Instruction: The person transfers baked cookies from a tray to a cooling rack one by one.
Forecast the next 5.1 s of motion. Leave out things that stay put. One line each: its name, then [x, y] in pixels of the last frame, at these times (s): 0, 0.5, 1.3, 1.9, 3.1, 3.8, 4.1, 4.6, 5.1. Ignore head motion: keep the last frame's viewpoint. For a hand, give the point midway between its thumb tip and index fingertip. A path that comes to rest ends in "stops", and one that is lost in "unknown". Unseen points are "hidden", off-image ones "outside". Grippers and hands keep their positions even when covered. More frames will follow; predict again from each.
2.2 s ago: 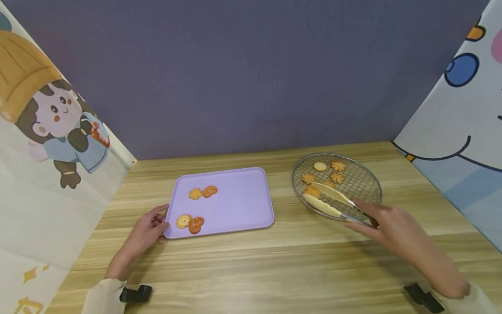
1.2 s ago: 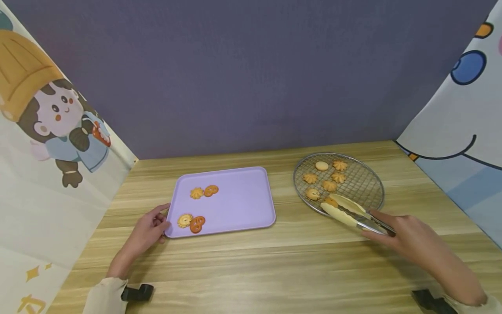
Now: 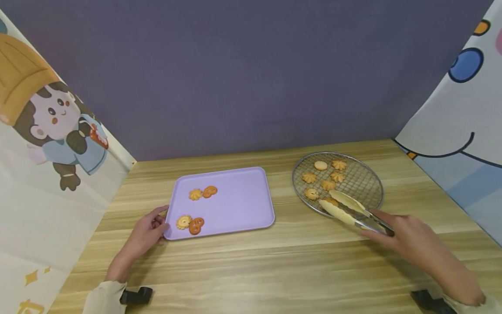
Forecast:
metal tongs with cream tips: [359, 217] [347, 218] [310, 214] [273, 217] [228, 211] [230, 210] [227, 216] stops
brown pretzel-shaped cookie: [196, 226] [196, 226] [196, 226] [196, 226] [196, 226] [197, 220] [197, 220] [199, 214] [199, 214]
right hand: [370, 222] [356, 222] [319, 219] [278, 220] [235, 216] [238, 214] [235, 221] [234, 222] [229, 223]

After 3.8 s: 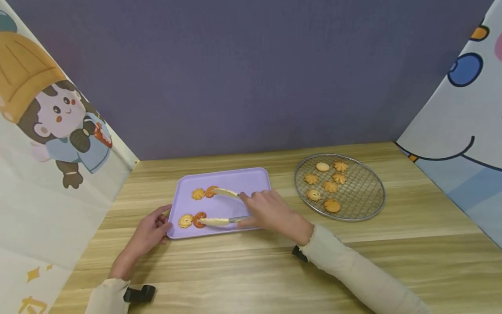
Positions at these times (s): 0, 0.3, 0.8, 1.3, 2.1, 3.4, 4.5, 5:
metal tongs with cream tips: [233, 209] [230, 216] [229, 215] [226, 217] [238, 211] [283, 215] [313, 213] [326, 209]
brown pretzel-shaped cookie: [199, 220] [200, 220] [202, 214] [201, 213] [211, 208] [253, 208] [278, 200] [292, 195]
right hand: [241, 213] [238, 221] [237, 221] [232, 222] [246, 215] [295, 221] [325, 220] [338, 216]

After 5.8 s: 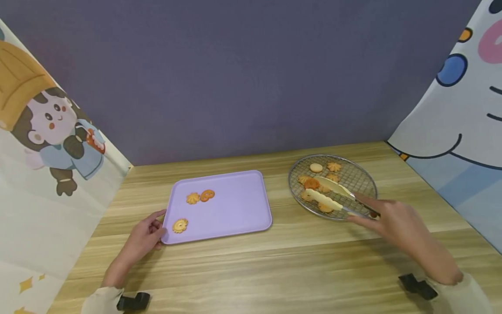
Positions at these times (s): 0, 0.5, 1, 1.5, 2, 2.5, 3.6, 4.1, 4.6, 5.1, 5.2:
metal tongs with cream tips: [344, 202] [363, 197] [374, 201] [373, 205] [373, 205] [371, 204] [309, 214] [273, 215] [236, 217] [223, 213] [220, 213]
brown pretzel-shaped cookie: [311, 185] [331, 179] [344, 183] [344, 190] [344, 190] [343, 191] stops
right hand: [356, 209] [375, 207] [386, 208] [384, 213] [385, 213] [383, 213] [321, 218] [281, 219] [245, 219] [230, 218] [227, 218]

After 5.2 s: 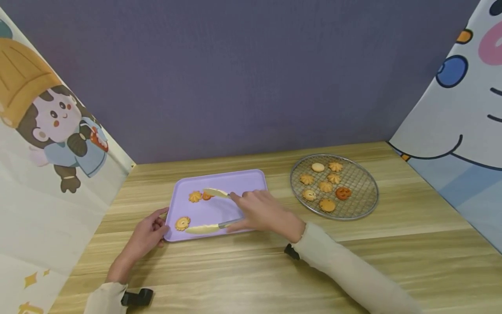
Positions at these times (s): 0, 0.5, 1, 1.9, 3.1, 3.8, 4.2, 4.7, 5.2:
metal tongs with cream tips: [223, 211] [209, 213] [204, 220] [206, 221] [238, 222] [260, 222] [278, 211] [292, 211] [300, 215]
pale swirl cookie with dark specks: [183, 223] [183, 223] [183, 223] [185, 220] [212, 220] [233, 218] [250, 205] [262, 202] [270, 204]
right hand: [230, 216] [217, 216] [212, 224] [214, 229] [244, 225] [269, 226] [287, 217] [300, 216] [309, 219]

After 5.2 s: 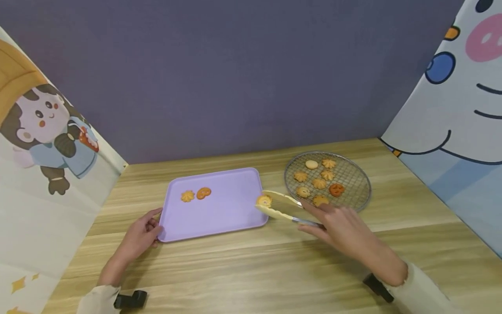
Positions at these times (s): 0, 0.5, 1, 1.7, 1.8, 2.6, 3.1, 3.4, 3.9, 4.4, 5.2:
metal tongs with cream tips: [294, 212] [303, 206] [315, 201] [334, 193] [338, 191] [364, 184] [369, 184] [369, 184] [366, 184] [343, 190] [293, 194]
pale swirl cookie with dark specks: [264, 201] [275, 196] [287, 190] [306, 179] [310, 176] [341, 170] [347, 172] stops
right hand: [303, 216] [313, 212] [324, 208] [342, 198] [345, 197] [374, 191] [380, 191] [380, 190] [377, 191] [354, 195] [297, 193]

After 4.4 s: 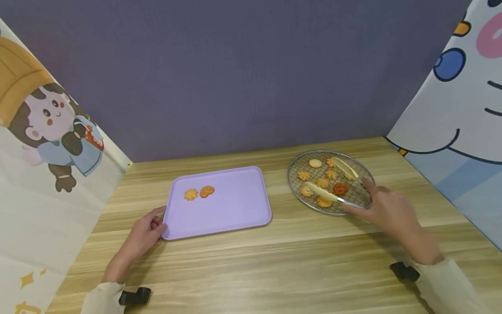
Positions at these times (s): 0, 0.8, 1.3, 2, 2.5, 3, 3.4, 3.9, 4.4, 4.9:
metal tongs with cream tips: [347, 189] [296, 194] [252, 198] [227, 200] [222, 199] [221, 199] [219, 202] [219, 201] [216, 205] [216, 204]
right hand: [358, 194] [300, 193] [256, 198] [235, 211] [228, 210] [228, 210] [226, 210] [224, 205] [222, 214] [223, 214]

